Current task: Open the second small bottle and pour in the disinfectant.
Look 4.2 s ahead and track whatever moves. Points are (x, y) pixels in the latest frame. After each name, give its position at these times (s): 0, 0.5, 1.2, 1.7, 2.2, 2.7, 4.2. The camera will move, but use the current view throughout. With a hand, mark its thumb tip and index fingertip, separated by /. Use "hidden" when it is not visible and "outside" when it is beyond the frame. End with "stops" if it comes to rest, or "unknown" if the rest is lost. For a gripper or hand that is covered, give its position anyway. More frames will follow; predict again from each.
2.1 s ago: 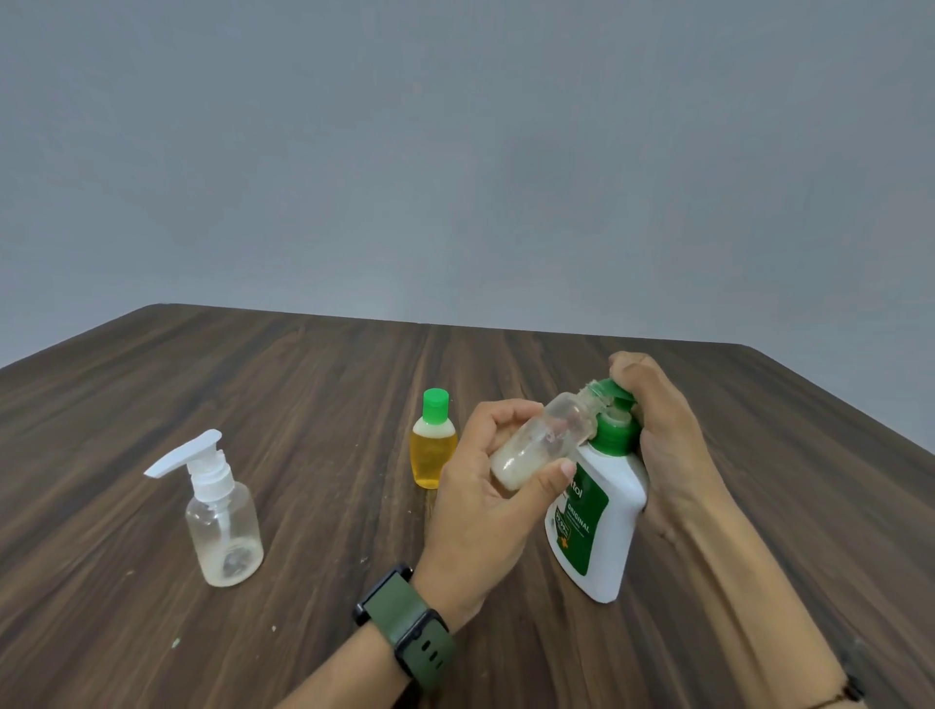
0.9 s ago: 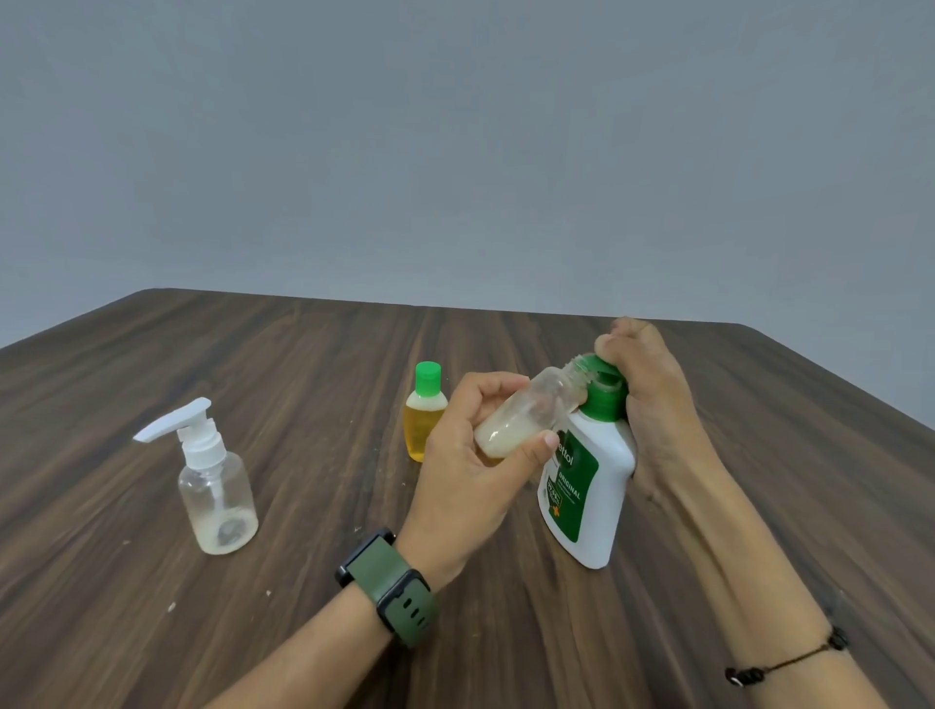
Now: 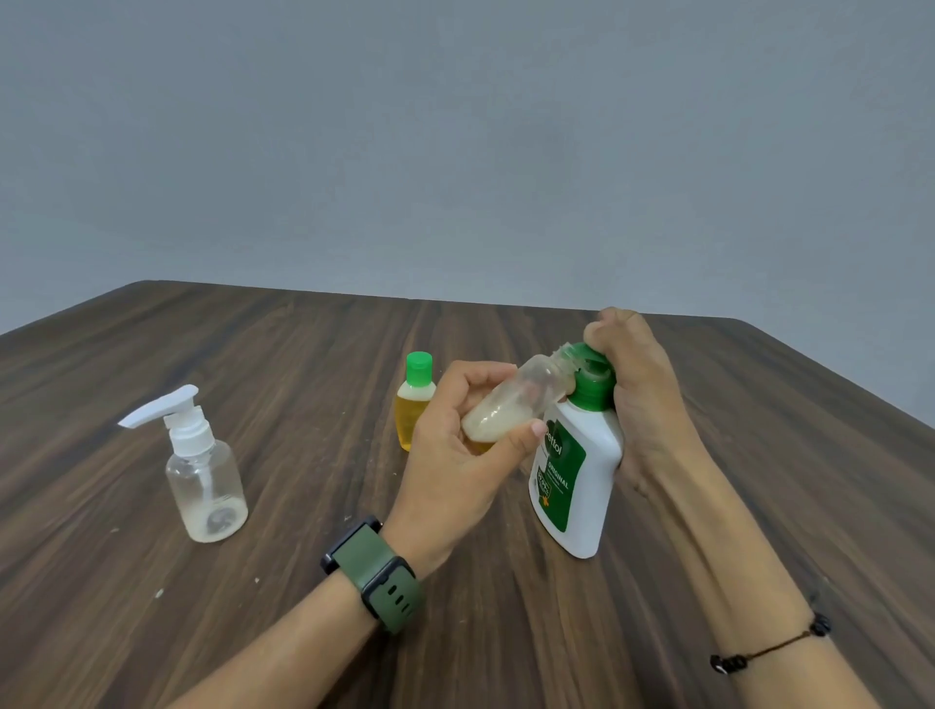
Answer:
right hand: (584, 334)/(601, 341) (581, 337)/(599, 335) (586, 312)/(590, 338) (583, 316)/(591, 340) (576, 327)/(597, 344) (585, 335)/(596, 336) (573, 319)/(572, 347)

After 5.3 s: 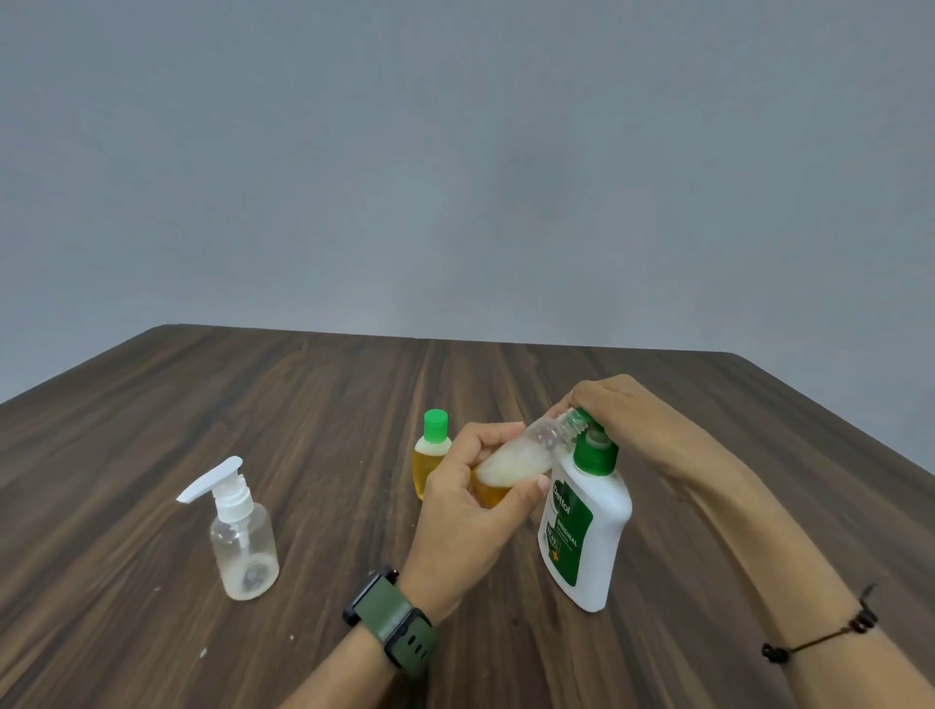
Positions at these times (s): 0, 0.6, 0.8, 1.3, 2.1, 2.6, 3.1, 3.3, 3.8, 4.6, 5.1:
right hand: (564, 396)/(561, 423) (569, 389)/(577, 424) (572, 395)/(575, 434) (573, 390)/(578, 425) (576, 393)/(576, 424) (576, 397)/(577, 432) (577, 392)/(580, 425) (579, 391)/(596, 418) (571, 386)/(594, 418) (572, 391)/(572, 419) (577, 395)/(569, 420)

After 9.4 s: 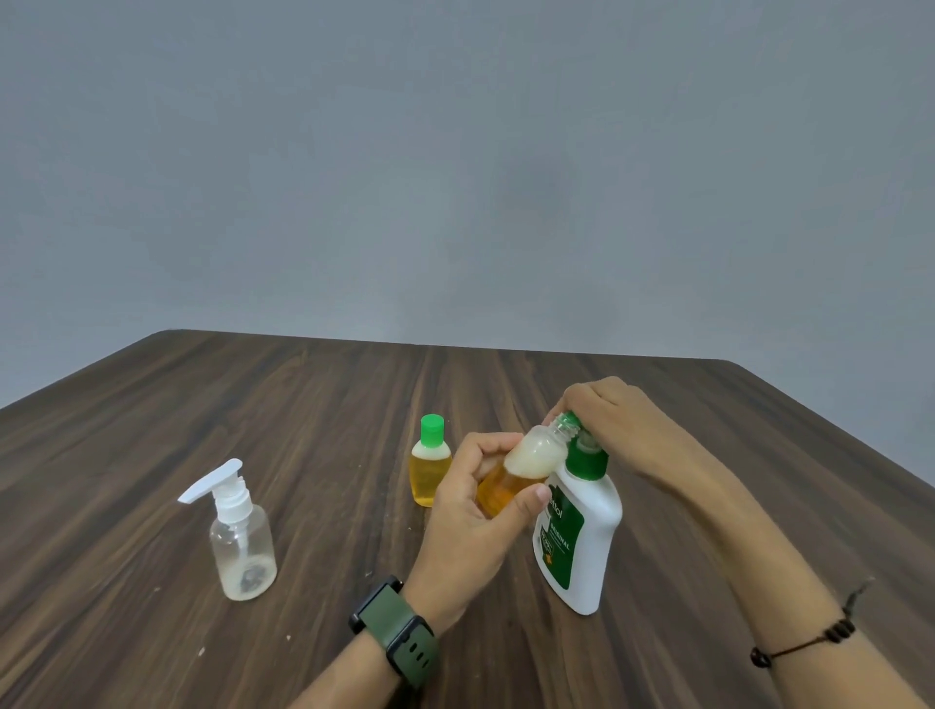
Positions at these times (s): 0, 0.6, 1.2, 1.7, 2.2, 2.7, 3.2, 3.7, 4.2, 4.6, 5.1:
right hand: (569, 395)/(564, 422) (571, 403)/(564, 433) (566, 400)/(562, 430) (565, 396)/(566, 426) (569, 398)/(566, 423) (563, 392)/(565, 423) (565, 392)/(564, 423) (565, 393)/(565, 422) (566, 395)/(560, 427) (563, 399)/(555, 435) (559, 351)/(540, 409)

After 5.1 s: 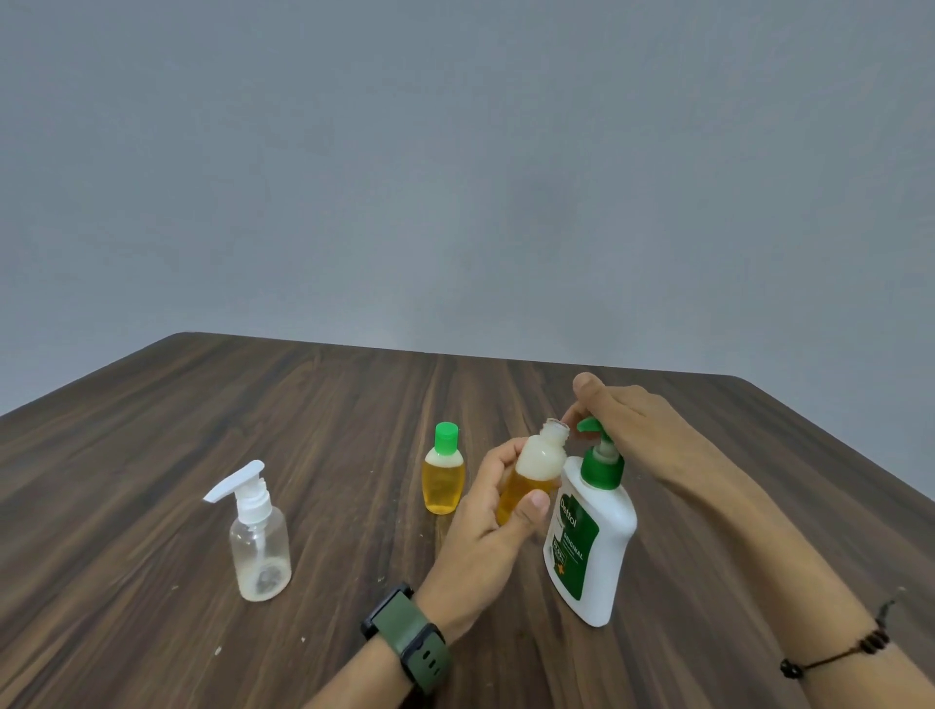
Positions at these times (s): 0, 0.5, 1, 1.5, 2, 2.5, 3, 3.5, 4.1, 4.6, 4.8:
small clear plastic bottle: (533, 472) (441, 459) (413, 488) (418, 497) (417, 498) (421, 501) (428, 499) (427, 499) (413, 507) (414, 521) (403, 525)
small white screw cap: hidden (467, 560) (464, 557) (430, 441) (419, 455) (428, 457) (427, 461) (437, 460) (422, 473) (417, 475) (412, 471)
left hand: (555, 484)/(542, 441) (459, 467)/(458, 428) (434, 504)/(416, 468) (439, 508)/(423, 472) (436, 508)/(425, 472) (441, 509)/(431, 473) (444, 515)/(437, 475) (444, 516)/(437, 475) (432, 506)/(434, 474) (376, 487)/(382, 434) (323, 456)/(309, 410)
right hand: (576, 364)/(555, 420) (488, 390)/(481, 405) (469, 542)/(460, 540) (436, 429)/(418, 401) (404, 448)/(414, 445) (411, 447)/(432, 465) (417, 449)/(453, 481) (404, 458)/(431, 444) (414, 481)/(412, 473) (407, 481)/(407, 456) (405, 467)/(405, 436)

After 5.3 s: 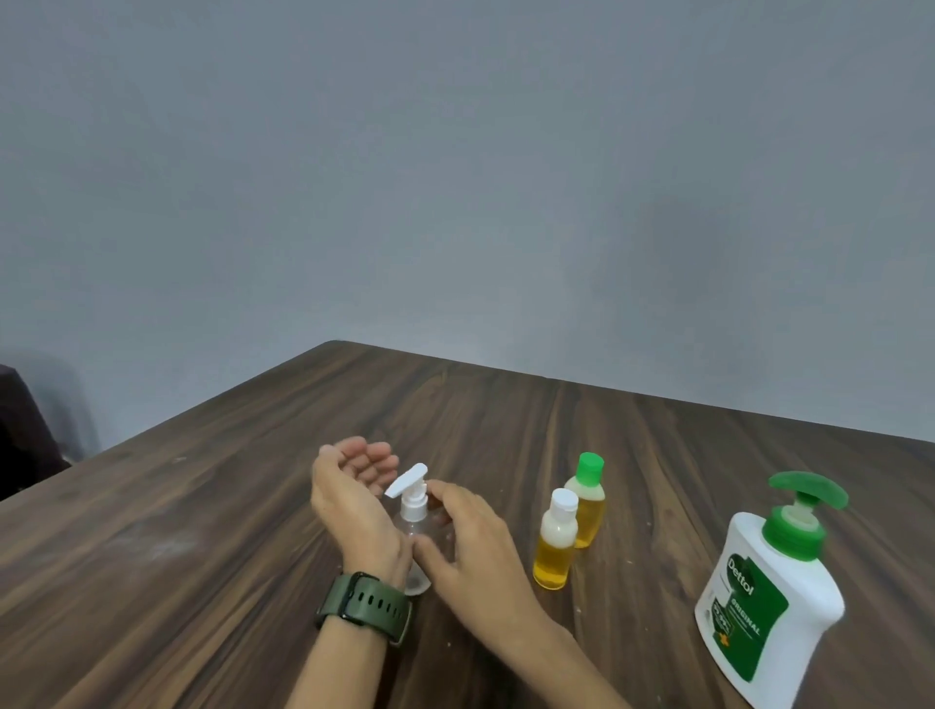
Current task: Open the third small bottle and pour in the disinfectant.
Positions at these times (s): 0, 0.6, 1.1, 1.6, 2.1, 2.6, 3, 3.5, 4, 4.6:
clear round dispenser bottle: (418, 553) (560, 556) (567, 549) (578, 546) (582, 554) (576, 549) (581, 552) (598, 557) (593, 550) (585, 542)
white pump head with tube: (412, 491) (588, 462) (618, 477) (619, 480) (638, 487) (634, 480) (635, 476) (690, 474) (802, 457) (621, 563)
left hand: (328, 449)/(363, 438) (576, 497)/(582, 481) (609, 547)/(597, 487) (623, 545)/(591, 483) (628, 555)/(600, 489) (629, 552)/(602, 493) (628, 555)/(603, 495) (648, 567)/(612, 506) (644, 559)/(610, 502) (622, 550)/(597, 494)
right hand: (409, 524)/(410, 469) (572, 493)/(568, 466) (572, 489)/(602, 483) (609, 474)/(612, 466) (620, 477)/(631, 452) (580, 488)/(638, 438) (602, 485)/(632, 436) (653, 479)/(689, 440) (729, 450)/(819, 425) (612, 544)/(601, 520)

